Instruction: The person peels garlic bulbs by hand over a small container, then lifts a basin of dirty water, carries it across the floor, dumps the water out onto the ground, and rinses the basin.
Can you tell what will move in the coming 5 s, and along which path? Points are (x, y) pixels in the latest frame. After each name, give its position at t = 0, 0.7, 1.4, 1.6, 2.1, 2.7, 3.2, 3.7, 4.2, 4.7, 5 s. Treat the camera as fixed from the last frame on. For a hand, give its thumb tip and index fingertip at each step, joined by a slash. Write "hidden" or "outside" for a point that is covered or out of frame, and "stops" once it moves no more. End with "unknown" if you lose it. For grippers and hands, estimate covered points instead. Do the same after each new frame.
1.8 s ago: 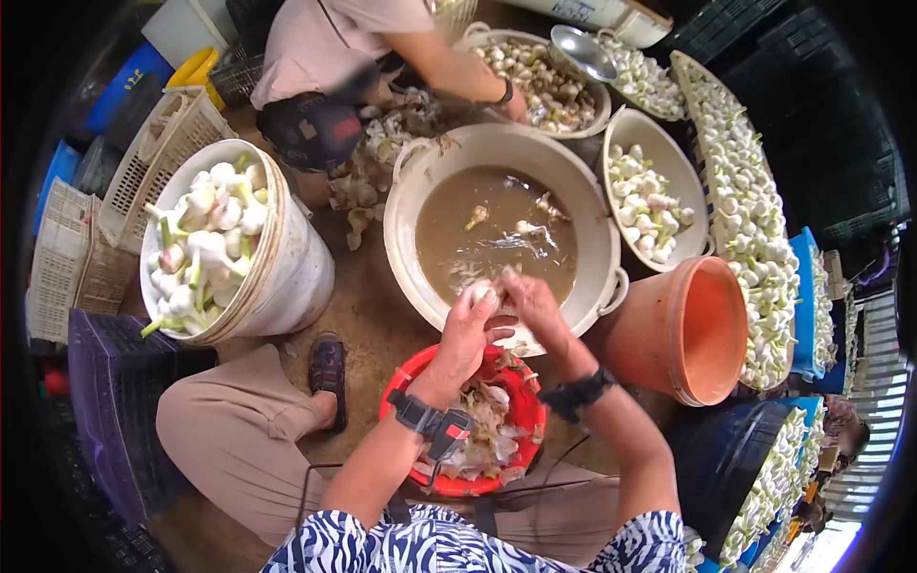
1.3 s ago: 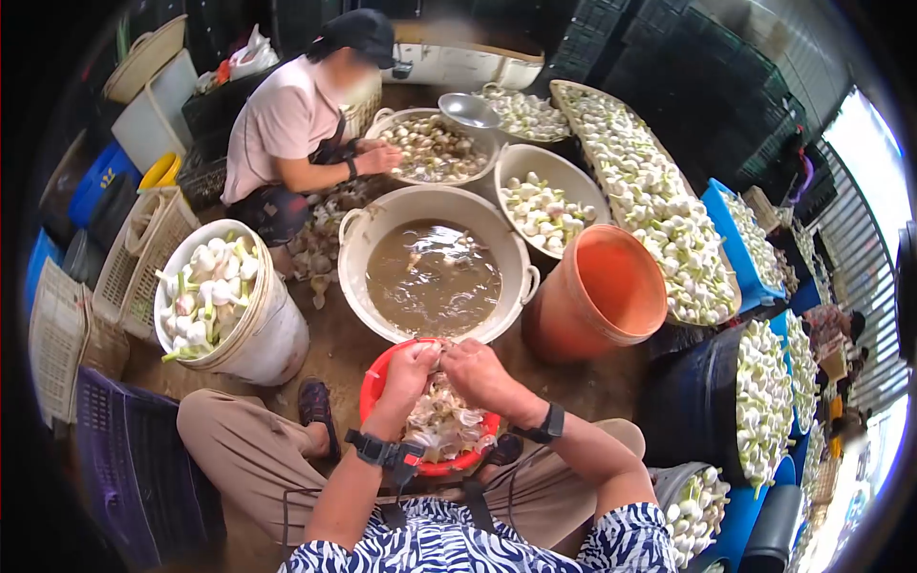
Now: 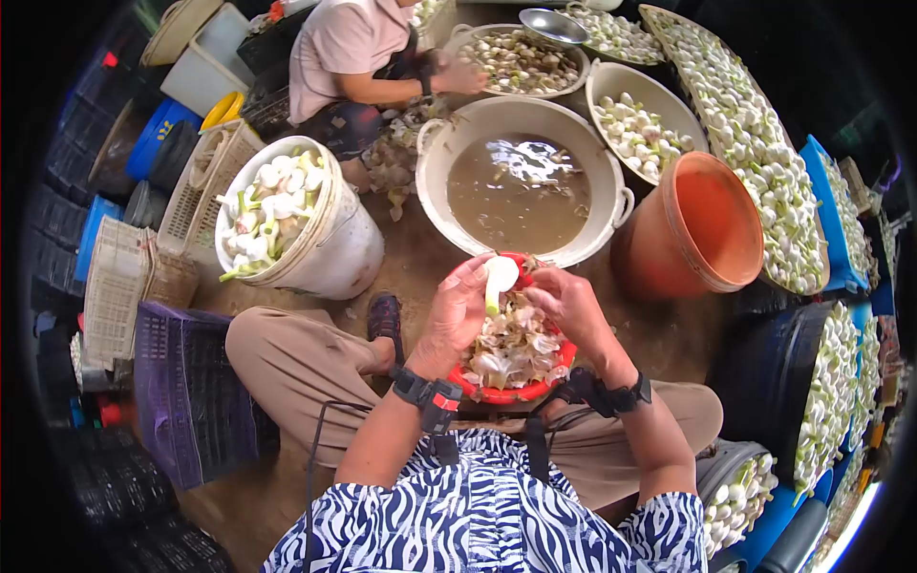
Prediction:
garlic bulb: (500, 275) (481, 263) hidden hidden hidden hidden hidden hidden hidden hidden hidden
garlic bulb: (524, 158) (524, 158) (524, 158) (530, 172) (476, 199) (474, 284) (509, 296) (507, 279) hidden hidden hidden
garlic bulb: (573, 177) (573, 177) (573, 177) (573, 177) (573, 177) (573, 177) (573, 177) (573, 177) (573, 177) (560, 212) (509, 237)
left hand: (484, 265)/(497, 250) (472, 264)/(481, 243) (375, 183)/(382, 176) (438, 180)/(441, 175) (493, 211)/(497, 226) (492, 273)/(499, 251) (505, 278)/(519, 272) (491, 271)/(502, 254) (311, 201)/(335, 193) (446, 186)/(449, 187) (494, 208)/(501, 218)
right hand: (530, 288)/(533, 276) (523, 315)/(525, 316) (557, 178)/(558, 179) (529, 181)/(534, 181) (506, 232)/(510, 230) (510, 276)/(504, 276) (533, 276)/(531, 279) (519, 288)/(516, 263) (530, 296)/(520, 296) (548, 214)/(551, 216) (507, 224)/(515, 229)

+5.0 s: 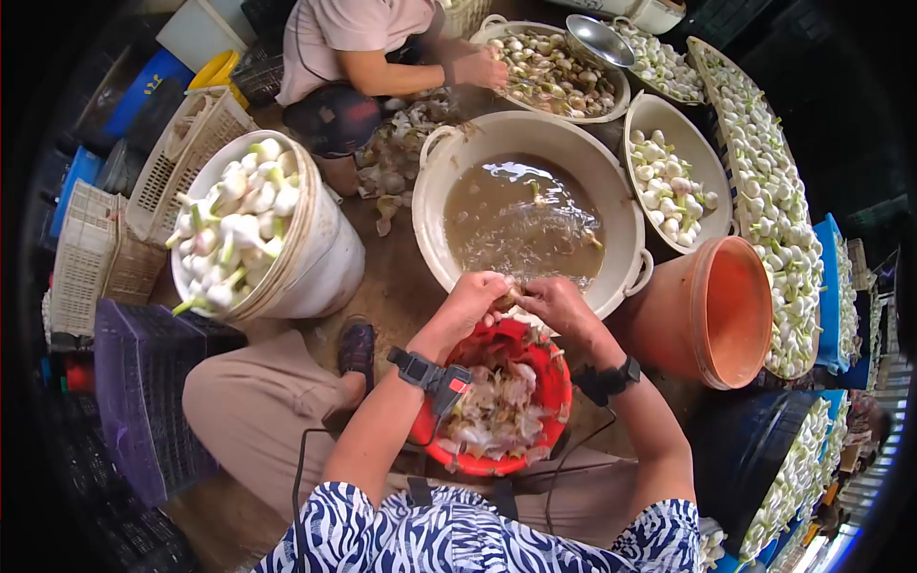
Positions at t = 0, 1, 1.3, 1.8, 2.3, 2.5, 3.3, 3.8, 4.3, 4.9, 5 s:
garlic bulb: (512, 294) (525, 367) (503, 379) (509, 369) (507, 353) (502, 365) (485, 333) hidden hidden hidden hidden
garlic bulb: (592, 239) (592, 239) (592, 239) (592, 239) (592, 239) (592, 239) (592, 239) (553, 252) (506, 267) (512, 390) (513, 406)
left hand: (506, 274)/(511, 284) (523, 404)/(526, 394) (507, 420)/(528, 398) (519, 415)/(524, 381) (508, 409)/(514, 359) (525, 421)/(514, 386) (488, 361)/(484, 340) (256, 228)/(297, 202) (479, 256)/(480, 258) (513, 371)/(516, 373) (515, 398)/(524, 374)
right hand: (518, 296)/(525, 300) (549, 406)/(542, 402) (572, 377)/(576, 357) (549, 405)/(550, 402) (542, 401)/(536, 382) (537, 402)/(531, 405) (511, 373)/(513, 363) (545, 282)/(546, 285) (521, 276)/(521, 282) (524, 387)/(534, 392) (537, 380)/(540, 382)

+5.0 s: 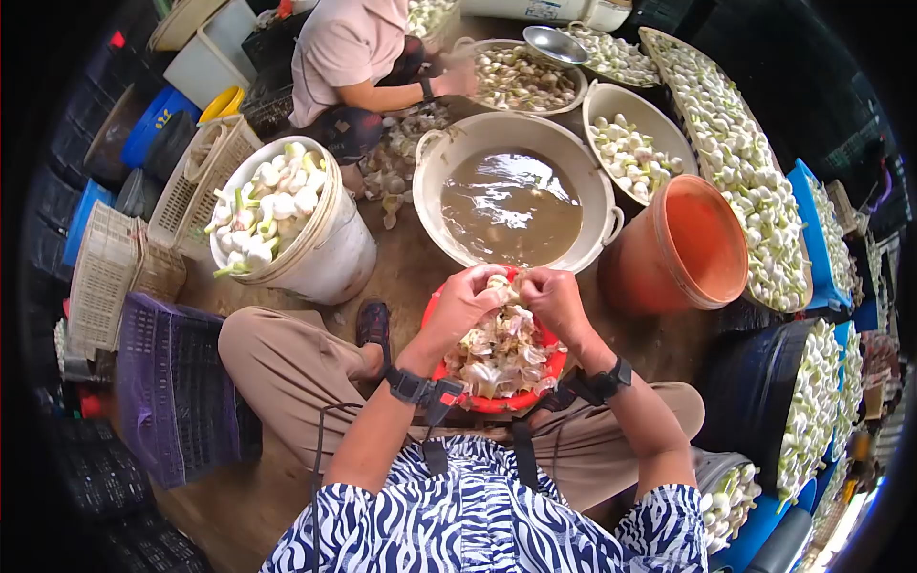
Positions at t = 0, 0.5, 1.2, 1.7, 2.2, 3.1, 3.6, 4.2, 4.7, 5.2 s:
garlic bulb: (502, 288) (524, 300) (518, 294) (505, 282) (503, 276) (452, 234) hidden hidden hidden hidden
garlic bulb: hidden hidden hidden hidden hidden hidden (541, 195) (499, 246) (511, 268) (507, 284)
left hand: (504, 287)/(509, 273) (517, 296)/(523, 293) (512, 304)/(517, 272) (494, 291)/(495, 258) (499, 286)/(493, 253) (446, 236)/(459, 234) (388, 174)/(397, 170) (484, 232)/(489, 251) (491, 279)/(495, 272) (498, 291)/(502, 276)
right hand: (522, 282)/(526, 285) (534, 285)/(533, 293) (537, 291)/(537, 298) (531, 286)/(525, 284) (524, 296)/(523, 299) (473, 244)/(472, 243) (538, 201)/(535, 196) (506, 251)/(513, 254) (513, 283)/(513, 281) (512, 283)/(513, 291)

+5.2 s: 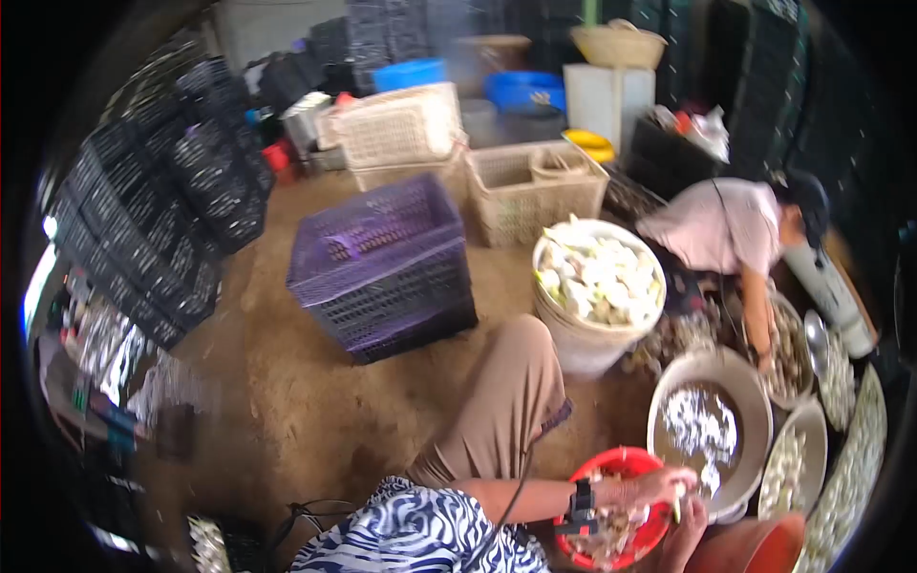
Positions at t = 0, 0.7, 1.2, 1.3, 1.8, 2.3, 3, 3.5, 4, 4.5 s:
garlic bulb: (678, 491) (659, 500) (677, 489) (676, 486) (661, 481) (670, 490) (678, 475) (667, 468) (653, 451) hidden
left hand: (679, 492)/(688, 486) (665, 484)/(671, 484) (681, 487)/(689, 480) (678, 496)/(687, 484) (652, 485)/(672, 471) (665, 498)/(673, 487) (673, 490)/(686, 466) (663, 479)/(675, 456) (658, 477)/(666, 460) (639, 307)/(636, 270)
right hand: (686, 495)/(680, 499) (672, 506)/(671, 509) (675, 502)/(668, 504) (675, 505)/(671, 498) (660, 495)/(659, 500) (663, 490)/(661, 488) (683, 485)/(686, 479) (678, 481)/(679, 466) (665, 470)/(671, 453) (650, 488)/(649, 486)

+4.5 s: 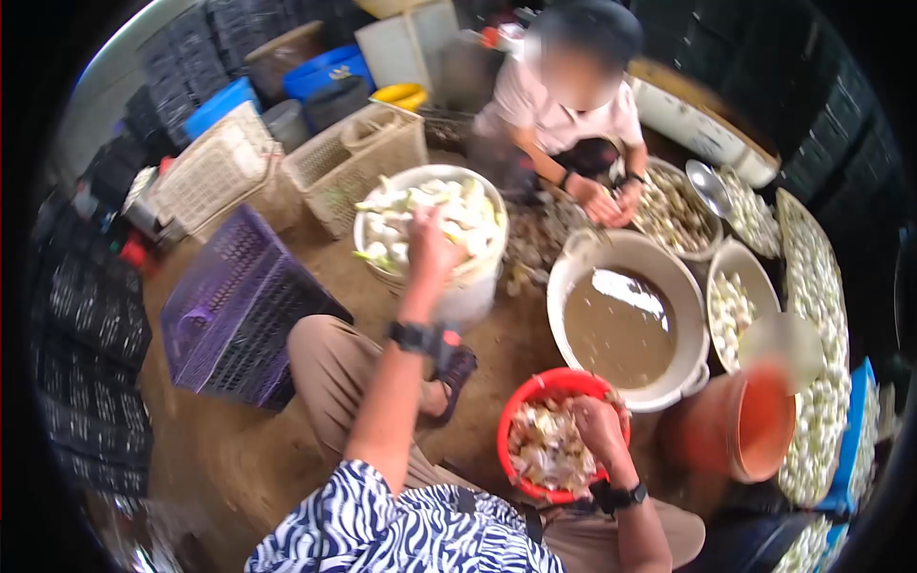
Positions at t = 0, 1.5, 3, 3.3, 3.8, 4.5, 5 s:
left hand: (467, 239)/(446, 203) (532, 304)/(529, 299) (589, 294)/(583, 281) (612, 288)/(609, 270) (591, 366)/(595, 354) (587, 402)/(588, 388) (611, 309)/(604, 293)
right hand: (577, 408)/(577, 405) (631, 374)/(626, 376) (638, 354)/(652, 335) (657, 314)/(673, 304) (596, 362)/(600, 355) (590, 412)/(595, 403) (647, 335)/(665, 328)

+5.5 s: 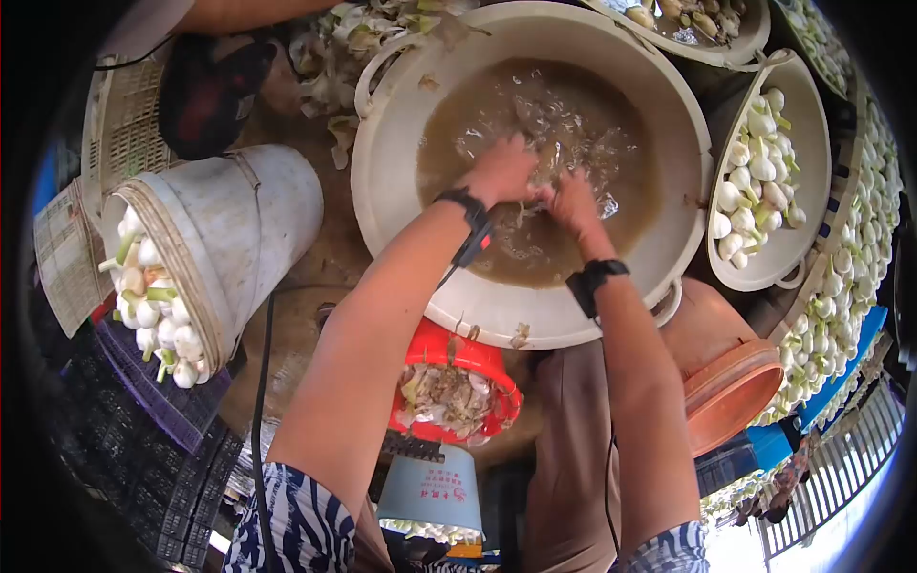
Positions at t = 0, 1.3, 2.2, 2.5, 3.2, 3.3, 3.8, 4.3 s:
large white basin with handles: (532, 175) (532, 175) (542, 193) (524, 207) (546, 153) (563, 141) (606, 189) (698, 305)
left hand: (532, 191)/(531, 157) (436, 394)/(439, 371) (410, 95)/(404, 100) (364, 135)/(362, 143) (286, 97)/(295, 117) (294, 76)/(303, 97) (392, 99)/(389, 130) (222, 323)/(266, 364)
right hand: (538, 185)/(555, 162) (540, 384)/(569, 351) (660, 298)/(656, 283) (661, 294)/(660, 277) (718, 294)/(712, 273) (737, 287)/(729, 265) (754, 285)/(746, 269) (818, 397)/(817, 377)

